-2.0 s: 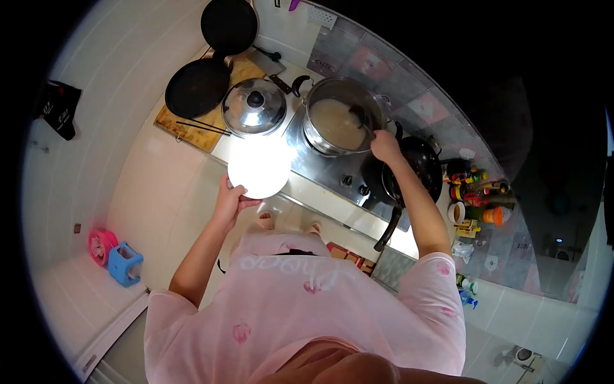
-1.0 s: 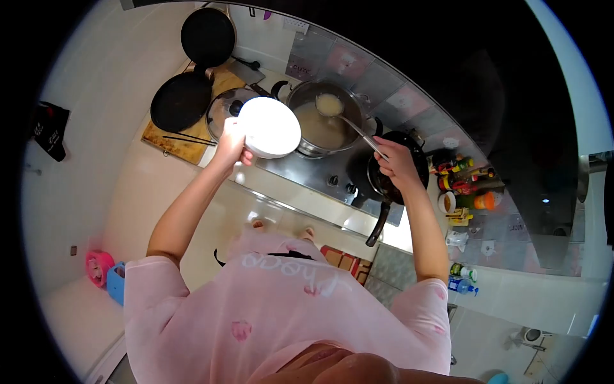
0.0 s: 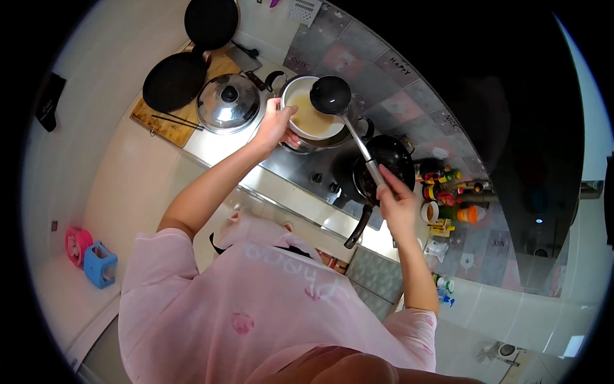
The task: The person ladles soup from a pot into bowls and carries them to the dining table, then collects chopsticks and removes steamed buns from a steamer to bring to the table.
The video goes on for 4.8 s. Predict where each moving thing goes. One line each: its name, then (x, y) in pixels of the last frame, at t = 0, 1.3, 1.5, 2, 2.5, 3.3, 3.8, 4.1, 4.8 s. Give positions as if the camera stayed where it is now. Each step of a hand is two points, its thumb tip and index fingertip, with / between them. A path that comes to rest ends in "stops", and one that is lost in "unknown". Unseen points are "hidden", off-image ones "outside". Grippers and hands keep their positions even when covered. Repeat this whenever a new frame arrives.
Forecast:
white bowl: (313, 108) (240, 137) (248, 132) (304, 116) (327, 108) (242, 131) (235, 135) (250, 133) (313, 111)
black ladle with metal handle: (353, 132) (313, 127) (321, 127) (373, 126) (380, 118) (339, 131) (311, 128) (324, 131) (361, 133)
left hand: (295, 107)/(288, 106) (218, 147)/(214, 142) (227, 140)/(223, 137) (290, 113)/(278, 114) (307, 105)/(299, 106) (222, 142)/(218, 138) (213, 145)/(211, 141) (228, 141)/(226, 139) (294, 106)/(288, 110)
right hand: (383, 187)/(384, 166) (332, 143)/(328, 137) (342, 148)/(339, 140) (407, 159)/(400, 146) (398, 192)/(400, 170) (346, 145)/(346, 141) (325, 140)/(324, 135) (343, 151)/(341, 142) (401, 170)/(396, 157)

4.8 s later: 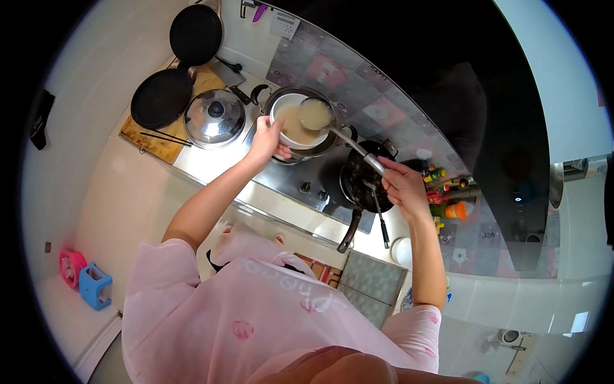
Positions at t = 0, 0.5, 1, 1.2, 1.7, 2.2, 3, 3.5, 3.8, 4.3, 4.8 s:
white bowl: (299, 122) (300, 119) (253, 134) (235, 138) (232, 141) (248, 135) (297, 114) (265, 121) (237, 135) (228, 141) (242, 136)
black ladle with metal handle: (346, 139) (340, 139) (329, 130) (327, 146) (300, 135) (320, 131) (349, 116) (337, 125) (328, 139) (296, 138) (311, 136)
left hand: (281, 118)/(275, 122) (279, 118)/(276, 122) (232, 140)/(230, 140) (214, 148)/(214, 147) (209, 149)/(209, 149) (227, 141)/(227, 141) (276, 111)/(272, 116) (242, 126)/(245, 130) (214, 143)/(216, 144) (204, 149)/(207, 150) (217, 144)/(219, 142)
right hand: (386, 171)/(380, 160) (371, 189)/(368, 169) (344, 144)/(342, 136) (340, 149)/(338, 142) (314, 147)/(311, 142) (343, 148)/(339, 140) (378, 180)/(376, 158) (366, 156)/(359, 146) (336, 150)/(336, 145) (308, 147)/(307, 143) (334, 155)/(331, 147)

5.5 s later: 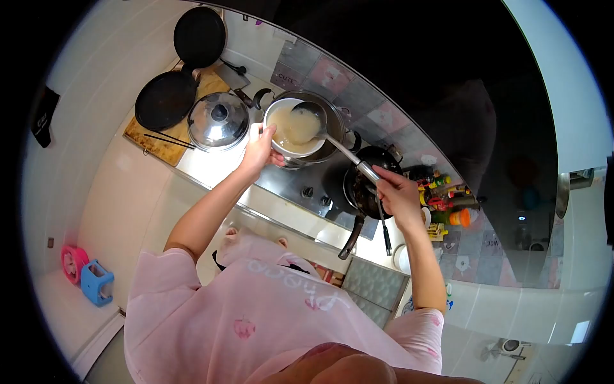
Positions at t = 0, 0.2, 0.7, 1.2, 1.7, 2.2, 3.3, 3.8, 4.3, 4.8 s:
white bowl: (295, 128) (300, 127) (265, 128) (219, 225) outside outside hidden hidden hidden hidden
black ladle with metal handle: (339, 146) (351, 132) (328, 136) (312, 146) (294, 174) hidden hidden hidden hidden hidden
left hand: (273, 126)/(270, 130) (276, 123)/(273, 128) (246, 130)/(248, 134) (203, 206)/(203, 198) (217, 373)/(208, 360) outside outside unknown
right hand: (381, 181)/(377, 168) (386, 189)/(384, 169) (369, 188)/(366, 173) (327, 163)/(324, 153) (305, 188)/(306, 163) outside outside outside unknown

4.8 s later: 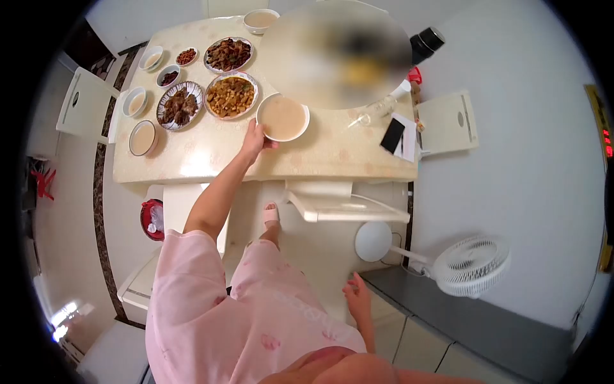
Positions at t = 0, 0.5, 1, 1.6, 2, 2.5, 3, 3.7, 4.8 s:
white bowl: (282, 117) (292, 89) (268, 140) hidden hidden hidden hidden hidden hidden
left hand: (263, 126)/(265, 120) (271, 111)/(270, 107) (254, 277)/(255, 277) outside outside outside outside outside outside
right hand: (347, 287)/(355, 274) (369, 231)/(371, 222) (279, 214)/(302, 213) outside outside outside outside outside outside

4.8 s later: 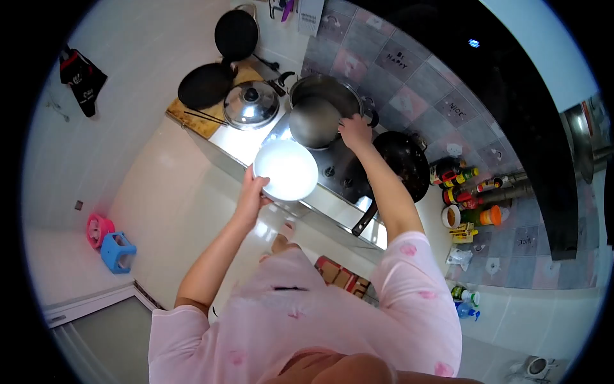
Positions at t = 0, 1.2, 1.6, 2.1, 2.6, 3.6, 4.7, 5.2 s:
white bowl: (286, 170) (249, 123) (253, 119) (257, 117) (265, 107) (324, 86) (439, 272) (437, 257)
black ladle with metal handle: hidden (319, 116) (342, 104) (318, 116) (328, 111) (354, 93) (443, 302) (451, 283)
left hand: (266, 183)/(262, 165) (230, 122)/(236, 117) (234, 120)/(241, 117) (237, 117)/(244, 114) (247, 104)/(252, 106) (308, 73)/(315, 85) (435, 260)/(430, 263) (433, 246)/(427, 243)
right hand: (343, 132)/(344, 125) (328, 119)/(328, 121) (354, 113)/(353, 109) (330, 124)/(329, 123) (345, 126)/(344, 124) (367, 148)/(372, 124) (434, 324)/(436, 320) (444, 300)/(447, 297)

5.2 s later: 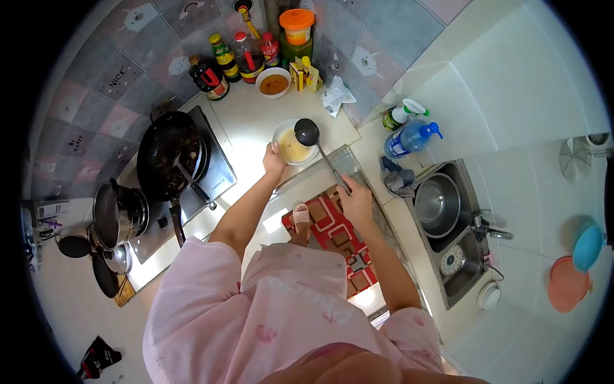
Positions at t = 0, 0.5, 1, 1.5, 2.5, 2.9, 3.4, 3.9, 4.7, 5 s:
black ladle with metal handle: (325, 159) (318, 163) (130, 244) (108, 211) (96, 224) (201, 183) (278, 111) (285, 136) stops
steel soup pot with black handles: (119, 215) (119, 215) (119, 215) (119, 215) (106, 239) (197, 209) (254, 139) (259, 115) (256, 120) (257, 121)
left hand: (276, 142)/(275, 144) (278, 146)/(273, 151) (184, 263)/(192, 265) (101, 257)/(95, 259) (74, 283)/(78, 288) (110, 251)/(119, 279) (168, 146)/(158, 176) (211, 126)/(204, 143) (245, 141)/(243, 154) (249, 143)/(250, 158)
right hand: (340, 187)/(345, 176) (341, 190)/(340, 183) (159, 247)/(161, 241) (110, 203)/(111, 190) (114, 211)/(116, 191) (263, 177)/(263, 158) (333, 131)/(333, 116) (308, 172)/(309, 167) (310, 172)/(313, 166) (312, 173)/(313, 163)

